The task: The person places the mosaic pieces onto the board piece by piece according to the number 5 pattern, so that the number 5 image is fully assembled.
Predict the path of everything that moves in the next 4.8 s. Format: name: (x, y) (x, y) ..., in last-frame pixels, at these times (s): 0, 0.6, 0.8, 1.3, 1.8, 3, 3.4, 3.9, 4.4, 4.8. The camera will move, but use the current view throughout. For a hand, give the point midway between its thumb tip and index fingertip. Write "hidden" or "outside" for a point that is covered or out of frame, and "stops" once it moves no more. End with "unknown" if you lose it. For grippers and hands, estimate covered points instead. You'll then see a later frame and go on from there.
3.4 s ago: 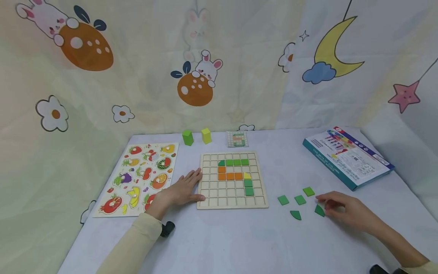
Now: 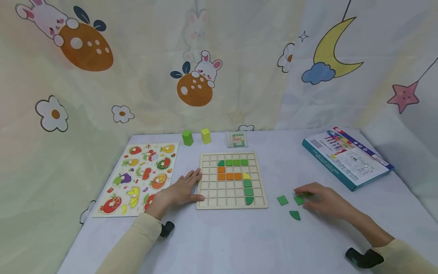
green square tile: (299, 200) (291, 197) (276, 195) (242, 199) stops
green square tile: (283, 200) (283, 200) (283, 200) (283, 200) (283, 200) (282, 200) (281, 200) (257, 192) (231, 199) (231, 200)
right hand: (301, 200) (291, 197) (275, 194) (239, 201) (238, 203) (282, 201) (282, 200) (258, 192) (229, 200) (229, 203)

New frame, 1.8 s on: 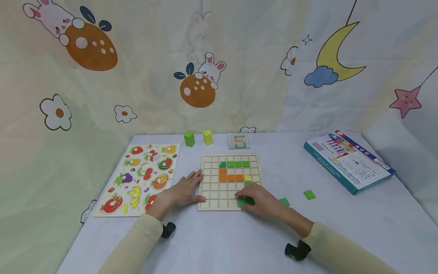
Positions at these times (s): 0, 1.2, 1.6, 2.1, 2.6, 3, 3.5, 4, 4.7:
green square tile: (284, 202) (284, 202) (283, 202) (259, 194) (233, 201) stops
right hand: (239, 205) (284, 203) (283, 202) (260, 194) (231, 202) (231, 204) (230, 204) (286, 187) (296, 215)

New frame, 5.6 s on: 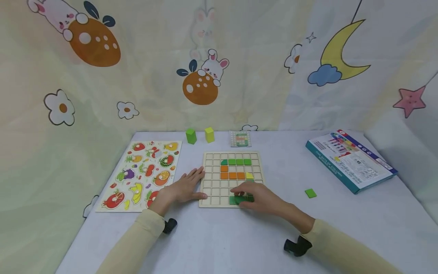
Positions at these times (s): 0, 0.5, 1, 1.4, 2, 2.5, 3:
dark green quarter-circle tile: (239, 199) (225, 199) stops
light green square tile: (311, 193) (311, 193) (311, 193) (311, 193) (311, 193) (310, 193) (280, 187)
right hand: (237, 200) (221, 200) (222, 201) (223, 201) (289, 188) (311, 194) (281, 187)

